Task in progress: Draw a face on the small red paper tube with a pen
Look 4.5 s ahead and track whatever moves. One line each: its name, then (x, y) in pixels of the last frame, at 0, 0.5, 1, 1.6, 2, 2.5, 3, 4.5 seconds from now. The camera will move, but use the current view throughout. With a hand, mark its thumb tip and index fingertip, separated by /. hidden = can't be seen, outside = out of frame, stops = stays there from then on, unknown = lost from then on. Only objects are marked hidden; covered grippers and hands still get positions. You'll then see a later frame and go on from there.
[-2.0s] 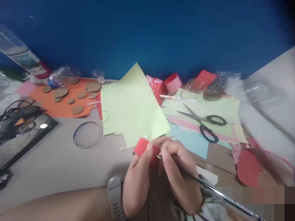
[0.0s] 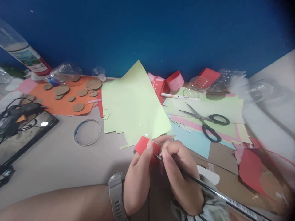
black ballpoint pen: (207, 187) (207, 190) (207, 189) (205, 189) (205, 189) (207, 189) (206, 190) (215, 194)
left hand: (154, 135)/(171, 144) (156, 135)/(171, 145) (153, 136)/(168, 146) (153, 136)/(169, 145) (153, 137)/(164, 151) (154, 137)/(172, 142) (154, 137)/(173, 142) (155, 134)/(167, 134)
right hand: (164, 145)/(164, 166) (164, 146)/(165, 168) (165, 145)/(164, 163) (163, 147)/(165, 168) (166, 146)/(165, 166) (161, 147)/(166, 167) (160, 148)/(166, 169) (172, 148)/(168, 170)

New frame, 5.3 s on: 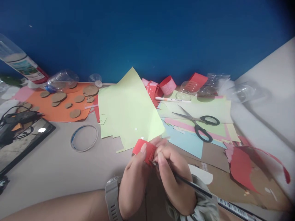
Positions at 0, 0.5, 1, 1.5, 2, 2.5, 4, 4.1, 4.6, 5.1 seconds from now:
black ballpoint pen: (204, 192) (200, 194) (198, 196) (196, 195) (197, 195) (202, 187) (202, 187) (201, 187) stops
right hand: (161, 149)/(161, 172) (156, 151)/(160, 174) (154, 154)/(159, 174) (152, 156)/(160, 177) (152, 157)/(159, 177) (164, 150)/(161, 169) (163, 147)/(161, 167) (164, 147)/(161, 167) (161, 147)/(159, 168) (159, 149)/(159, 167)

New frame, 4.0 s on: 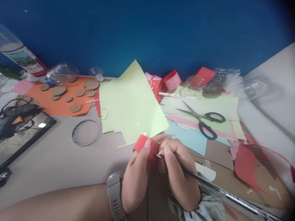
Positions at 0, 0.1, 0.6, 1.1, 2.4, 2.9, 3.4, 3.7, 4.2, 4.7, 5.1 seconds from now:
black ballpoint pen: (207, 184) (207, 184) (206, 185) (205, 186) (201, 189) (201, 190) (201, 190) (201, 191) (210, 183) (208, 187) (206, 188)
right hand: (168, 143)/(163, 163) (168, 143)/(164, 163) (164, 143)/(162, 164) (162, 145)/(162, 163) (158, 149)/(161, 168) (156, 150)/(163, 170) (155, 152)/(162, 171) (155, 153)/(162, 172) (168, 141)/(164, 160) (161, 144)/(162, 166) (158, 145)/(163, 167)

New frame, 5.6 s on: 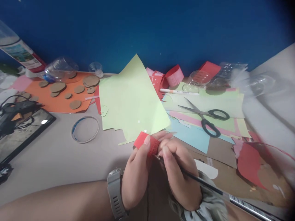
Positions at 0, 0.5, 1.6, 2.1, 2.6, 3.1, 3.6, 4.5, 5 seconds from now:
black ballpoint pen: (210, 186) (208, 187) (206, 189) (205, 192) (202, 194) (200, 196) (206, 189) (214, 191) (211, 193)
right hand: (162, 145)/(164, 166) (161, 145)/(161, 164) (157, 149)/(162, 167) (156, 152)/(162, 172) (155, 153)/(164, 172) (156, 153)/(161, 170) (161, 147)/(162, 165) (169, 151)/(160, 162) (166, 149)/(162, 167)

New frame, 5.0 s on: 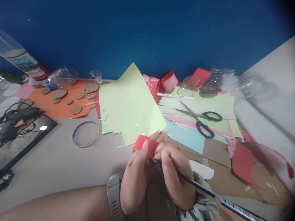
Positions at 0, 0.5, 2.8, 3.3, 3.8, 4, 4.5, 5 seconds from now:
black ballpoint pen: (203, 190) (201, 190) (203, 180) (208, 176) (206, 177) (206, 177) (204, 180) (204, 178)
right hand: (162, 150)/(159, 168) (159, 149)/(158, 169) (166, 143)/(160, 160) (170, 139)/(164, 157) (166, 140)/(162, 158) (167, 140)/(162, 157) (165, 144)/(160, 163) (166, 142)/(161, 161)

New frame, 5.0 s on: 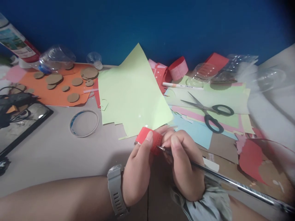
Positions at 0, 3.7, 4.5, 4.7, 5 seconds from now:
black ballpoint pen: (217, 176) (225, 175) (223, 173) (223, 173) (223, 170)
right hand: (173, 135)/(165, 154) (178, 129)/(169, 151) (176, 127)/(165, 146) (177, 125)/(167, 146) (173, 125)/(167, 147)

